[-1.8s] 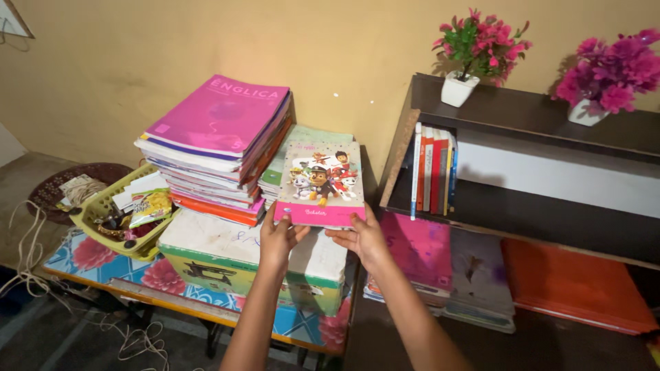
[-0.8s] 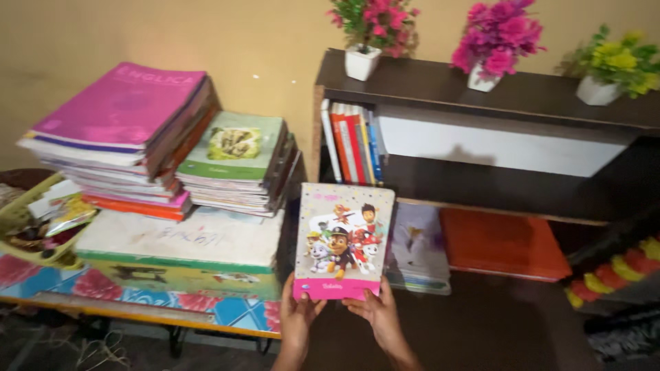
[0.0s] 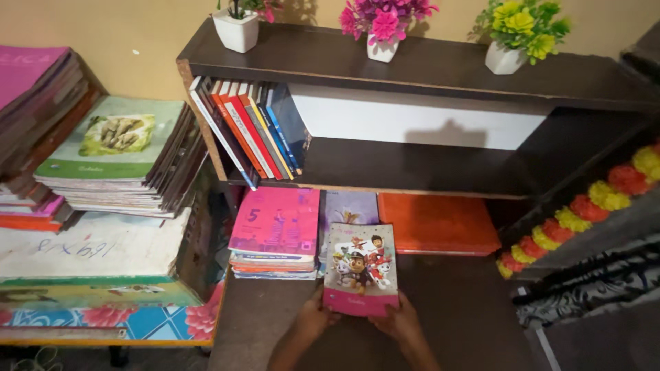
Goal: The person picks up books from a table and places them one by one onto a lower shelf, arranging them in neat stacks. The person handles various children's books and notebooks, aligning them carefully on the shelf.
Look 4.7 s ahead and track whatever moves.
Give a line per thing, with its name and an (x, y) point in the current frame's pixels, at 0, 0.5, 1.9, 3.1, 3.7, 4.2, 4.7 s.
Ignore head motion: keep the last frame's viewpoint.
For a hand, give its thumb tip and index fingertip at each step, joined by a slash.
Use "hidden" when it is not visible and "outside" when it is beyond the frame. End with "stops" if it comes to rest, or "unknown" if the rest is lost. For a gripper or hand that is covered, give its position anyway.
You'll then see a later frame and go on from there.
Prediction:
Paw Patrol cartoon notebook: (361, 268) (348, 244) (350, 223) stops
left hand: (335, 302)/(327, 275) (324, 293)/(319, 279) (340, 264)/(338, 239) (304, 270)/(304, 233) (137, 229)/(94, 190) (91, 201)/(75, 162) (78, 204)/(67, 171)
right hand: (377, 298)/(383, 282) (365, 277)/(384, 252) (360, 266)/(354, 234) (354, 265)/(361, 235) (240, 236)/(236, 225) (120, 185)/(110, 168) (115, 185)/(109, 177)

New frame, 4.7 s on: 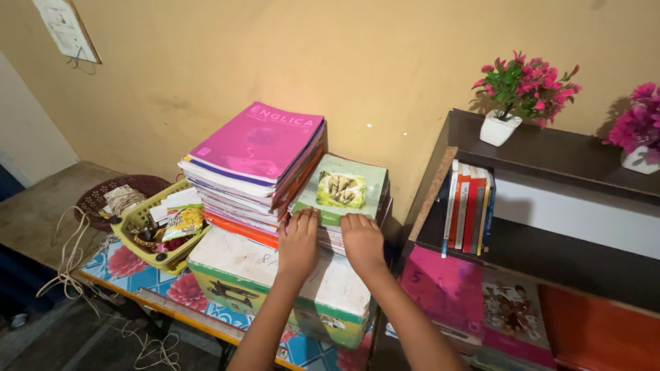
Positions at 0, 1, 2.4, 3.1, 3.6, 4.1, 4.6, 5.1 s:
green elephant notebook: (341, 191) (343, 217) (480, 320) outside outside (510, 360) (509, 341) (506, 333)
left hand: (312, 236)/(314, 210) (308, 240)/(315, 237) (432, 356)/(434, 339) outside outside outside/(469, 365) outside/(491, 343) (492, 365)/(492, 330)
right hand: (346, 229)/(343, 222) (377, 240)/(375, 238) outside/(498, 368) outside outside outside outside/(547, 367) outside/(525, 360)

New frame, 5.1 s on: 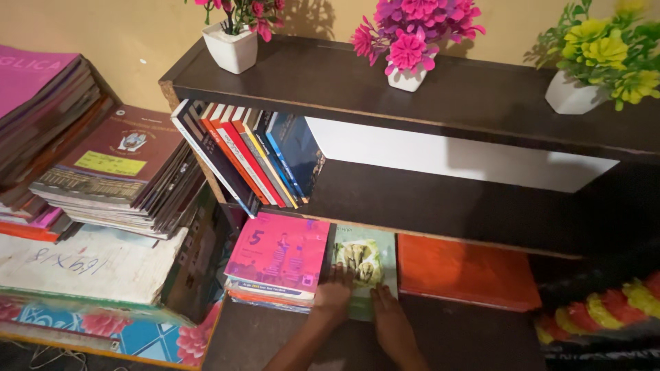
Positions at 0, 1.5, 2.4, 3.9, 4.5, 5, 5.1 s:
green elephant notebook: (361, 268) (362, 247) stops
brown notebook with yellow label: (121, 154) (121, 154) (121, 154) (117, 160) (126, 189) (154, 224) (164, 245)
left hand: (347, 300)/(349, 267) (290, 296)/(290, 266) (94, 259)/(62, 220) (94, 234)/(71, 210) (63, 223)/(97, 211) (79, 280)/(109, 263) (84, 310)/(119, 290)
right hand: (382, 313)/(374, 290) (369, 291)/(375, 270) (200, 256)/(200, 229) (110, 217)/(97, 204) (126, 252)/(113, 238) (171, 280)/(210, 238) (192, 293)/(230, 263)

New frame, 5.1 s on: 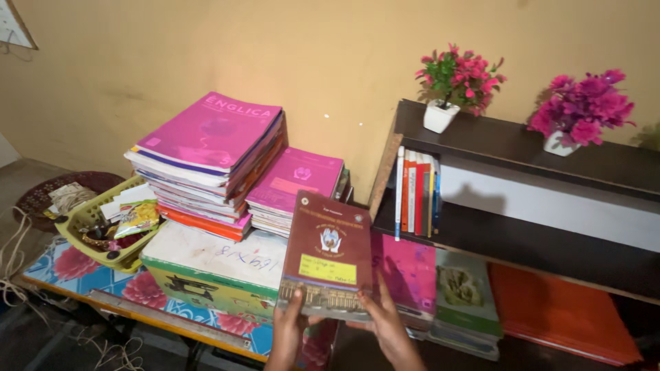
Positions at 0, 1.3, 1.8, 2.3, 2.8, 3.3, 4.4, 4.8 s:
brown notebook with yellow label: (329, 253) (475, 342) (479, 346) (464, 337) (464, 319) (463, 309) (455, 296) (455, 297)
left hand: (298, 289)/(308, 280) (432, 362)/(432, 349) (441, 370)/(440, 354) (442, 365)/(431, 344) outside/(442, 329) (433, 350)/(430, 319) (432, 328)/(423, 300) (432, 327)/(427, 300)
right hand: (363, 292)/(377, 275) outside/(511, 370) outside/(509, 367) outside/(493, 358) outside/(487, 336) (476, 361)/(487, 326) (471, 341)/(477, 308) (471, 340)/(476, 298)

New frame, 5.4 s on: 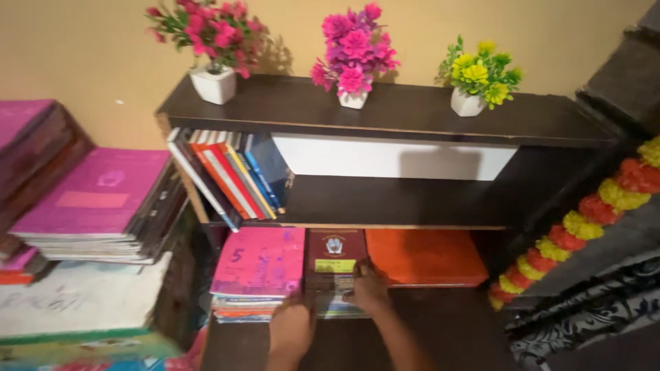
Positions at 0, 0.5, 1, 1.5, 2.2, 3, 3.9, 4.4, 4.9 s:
magenta notebook with peach label: (101, 190) (101, 190) (101, 190) (101, 190) (95, 210) (105, 242) (206, 302) (281, 308) (328, 304)
left hand: (312, 308)/(306, 301) (181, 273)/(160, 243) (102, 258)/(79, 218) (88, 248)/(86, 220) (60, 268)/outside (73, 295)/(85, 280) (184, 363)/(187, 348) (257, 359)/(260, 347) (305, 350)/(306, 339)
right hand: (345, 299)/(354, 265) (278, 262)/(278, 245) (135, 251)/(131, 228) (121, 235)/(110, 218) (118, 250)/(107, 238) (114, 323)/(110, 289) (229, 364)/(260, 315) (308, 364)/(329, 324) (352, 356)/(369, 317)

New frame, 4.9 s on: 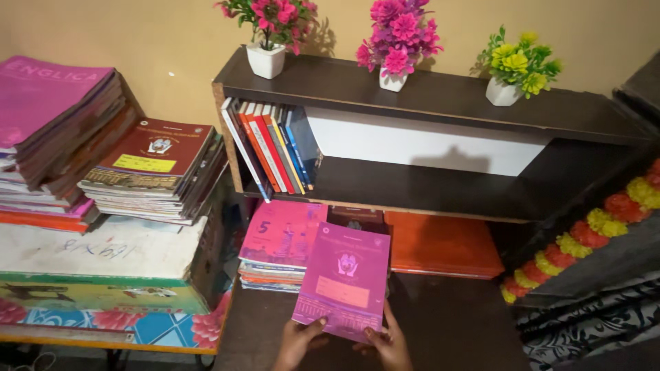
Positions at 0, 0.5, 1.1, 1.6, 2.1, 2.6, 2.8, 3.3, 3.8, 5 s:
magenta notebook with peach label: (345, 279) (359, 283) (359, 271) (357, 261) (356, 247) (356, 243) stops
left hand: (322, 319)/(321, 311) (338, 315)/(337, 310) (337, 309)/(336, 286) (343, 289)/(345, 272) (344, 270)/(345, 257) (344, 266)/(343, 252) (343, 269)/(345, 248) (343, 293)/(345, 263) (277, 262)/(270, 230) (148, 215)/(146, 182)
right hand: (366, 328)/(383, 295) (383, 319)/(391, 293) (380, 304)/(388, 282) (373, 290)/(382, 263) (375, 285)/(368, 262) (373, 274)/(368, 261) (375, 277)/(369, 259) (374, 270)/(368, 259) (378, 275)/(372, 259) (191, 225)/(185, 215)

